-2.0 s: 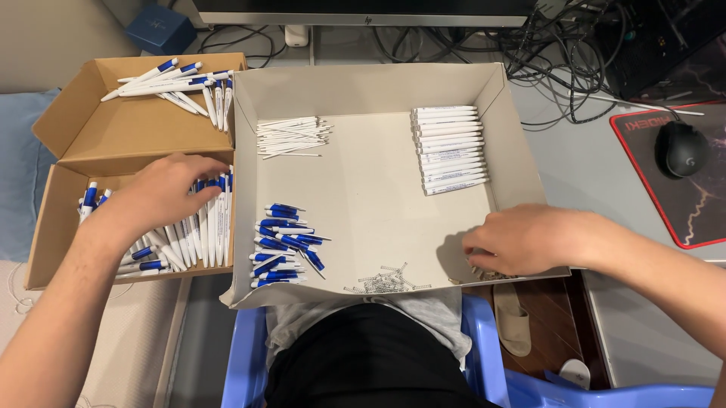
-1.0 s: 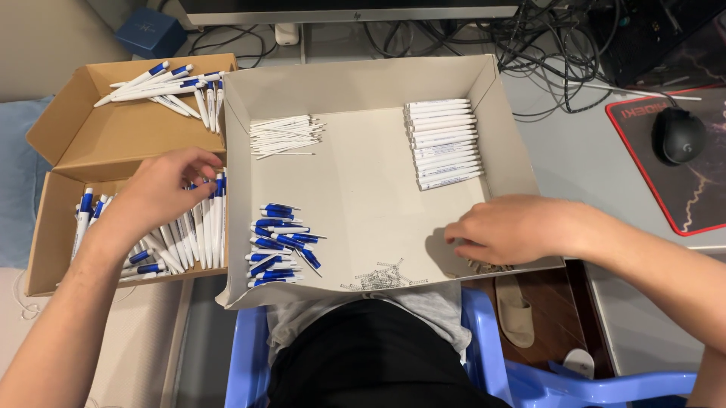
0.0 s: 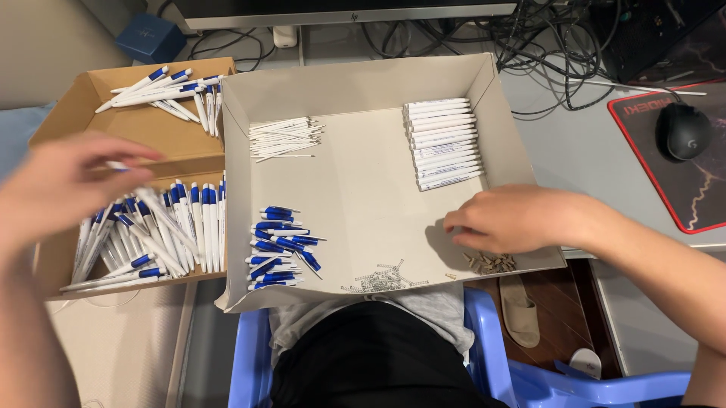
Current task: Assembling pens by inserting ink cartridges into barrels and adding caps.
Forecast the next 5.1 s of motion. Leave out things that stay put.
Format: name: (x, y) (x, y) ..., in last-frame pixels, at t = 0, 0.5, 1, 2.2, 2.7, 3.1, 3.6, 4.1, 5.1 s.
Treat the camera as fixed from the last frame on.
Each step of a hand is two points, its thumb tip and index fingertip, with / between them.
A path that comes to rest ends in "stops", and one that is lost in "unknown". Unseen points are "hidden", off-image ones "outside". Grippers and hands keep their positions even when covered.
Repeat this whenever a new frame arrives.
white pen barrel: (161, 213) (348, 201) (390, 207) stops
blue pen cap with white clip: (120, 168) (284, 201) (341, 220) (344, 225) (343, 230) (340, 228) (345, 218) stops
left hand: (152, 177)/(157, 157) (316, 204)/(309, 191) (344, 230)/(349, 216) (345, 233)/(353, 221) (345, 245)/(349, 226) (345, 229)/(341, 246) (349, 226)/(355, 211) (342, 224)/(354, 211) (341, 226)/(354, 212)
right hand: (458, 242)/(465, 240) (402, 190)/(376, 163) (403, 202)/(409, 215) (404, 212)/(419, 217) (402, 219)/(417, 225) (404, 219)/(417, 226) (400, 207)/(414, 215) (399, 206)/(418, 218) (400, 212)/(408, 210)

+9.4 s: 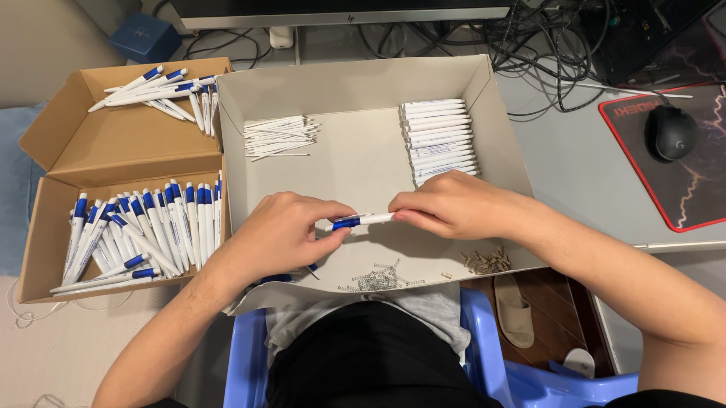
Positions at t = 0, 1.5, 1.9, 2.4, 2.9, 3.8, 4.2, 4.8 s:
white pen barrel: (391, 216) (401, 204) (401, 200) (393, 206) (401, 203) (440, 157) (436, 149) (436, 150)
blue pen cap with white clip: (346, 222) (339, 218) (323, 198) (318, 203) (301, 201) (251, 212) (245, 210) (252, 207)
thin white ink cartridge: hidden hidden (361, 213) (355, 221) (352, 219) (327, 212) (323, 208) (331, 207)
left hand: (339, 233)/(355, 220) (336, 230)/(343, 219) (324, 213)/(329, 217) (344, 228)/(322, 222) (329, 226)/(307, 223) (283, 231)/(256, 234) (279, 231)/(254, 234) (283, 227)/(260, 230)
right hand: (399, 215)/(402, 218) (405, 212)/(403, 202) (406, 208)/(404, 198) (396, 209)/(393, 206) (406, 205)/(402, 202) (449, 154)/(448, 154) (439, 149)/(442, 144) (437, 151)/(441, 142)

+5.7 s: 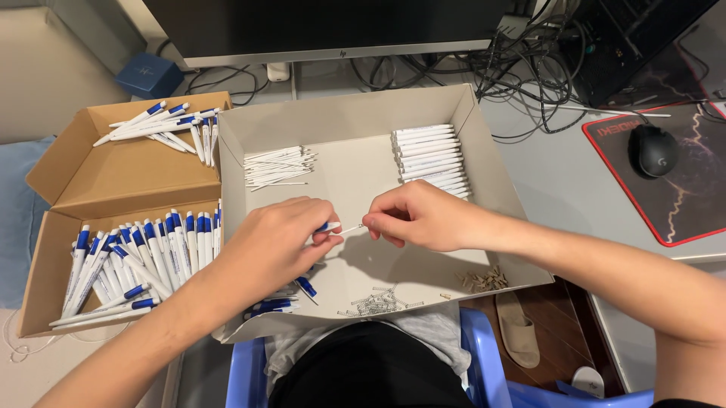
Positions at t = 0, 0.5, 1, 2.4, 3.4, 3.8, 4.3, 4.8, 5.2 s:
blue pen cap with white clip: (323, 228) (299, 196) hidden (351, 222) (347, 212) (354, 213) (351, 213) (288, 249) hidden
thin white ink cartridge: (346, 230) (321, 202) (293, 152) hidden hidden hidden hidden hidden hidden
left hand: (328, 236)/(314, 245) (301, 207)/(289, 214) (272, 155)/(273, 162) (350, 231)/(355, 222) (345, 215)/(353, 202) (344, 211)/(359, 197) (334, 211)/(348, 200) (277, 253)/(284, 246) (251, 279)/(255, 283)
right hand: (373, 220)/(375, 242) (385, 225)/(387, 235) (384, 276)/(378, 276) (362, 227)/(355, 216) (358, 221)/(341, 226) (358, 229)/(342, 233) (361, 227)/(348, 234) (375, 224)/(362, 231) (400, 227)/(383, 231)

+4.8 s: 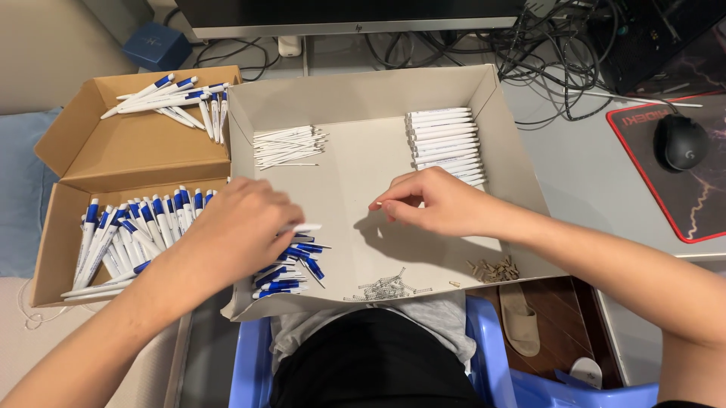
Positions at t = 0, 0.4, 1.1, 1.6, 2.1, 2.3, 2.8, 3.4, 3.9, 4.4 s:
white pen with blue cap: hidden hidden hidden hidden (208, 231) (198, 226) (168, 124) (379, 196) stops
left hand: (288, 232)/(295, 225) (261, 257)/(264, 262) (195, 191)/(195, 186) (209, 204)/(211, 196) (212, 206)/(217, 191) (194, 200)/(206, 182) (111, 131)/(98, 107) (351, 210)/(354, 195) (352, 214)/(356, 205) (353, 217)/(356, 200)
right hand: (390, 207)/(375, 214) (415, 211)/(397, 214) (511, 231)/(498, 246) (501, 249)/(518, 256) (523, 248)/(522, 258) (490, 254)/(510, 255) (444, 206)/(446, 207) (400, 194)/(391, 193) (401, 204)/(390, 195) (403, 198)/(403, 207)

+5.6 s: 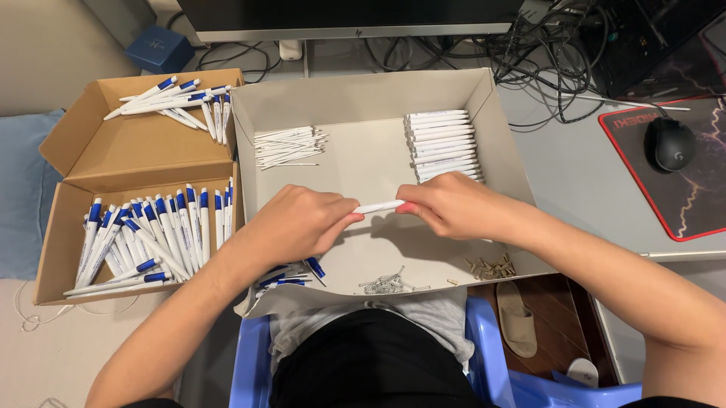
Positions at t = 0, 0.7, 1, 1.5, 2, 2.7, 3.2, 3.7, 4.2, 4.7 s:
white pen with blue cap: (383, 206) (383, 204) (382, 202) (384, 205) (384, 206) (386, 210) (385, 216) (384, 217) (387, 219) (388, 222)
left hand: (356, 212)/(355, 213) (355, 211)/(357, 213) (353, 211)/(353, 216) (353, 213)/(354, 219) (354, 214)/(350, 223) (355, 216)/(349, 226) (359, 221)/(348, 233) stops
right hand: (404, 203)/(417, 215) (402, 205)/(407, 204) (403, 195)/(406, 205) (404, 208)/(408, 206) (404, 207)/(409, 210) (404, 215)/(409, 210) (403, 215)/(410, 218) (402, 212)/(415, 222) (402, 223)/(408, 220) (402, 228)/(409, 220)

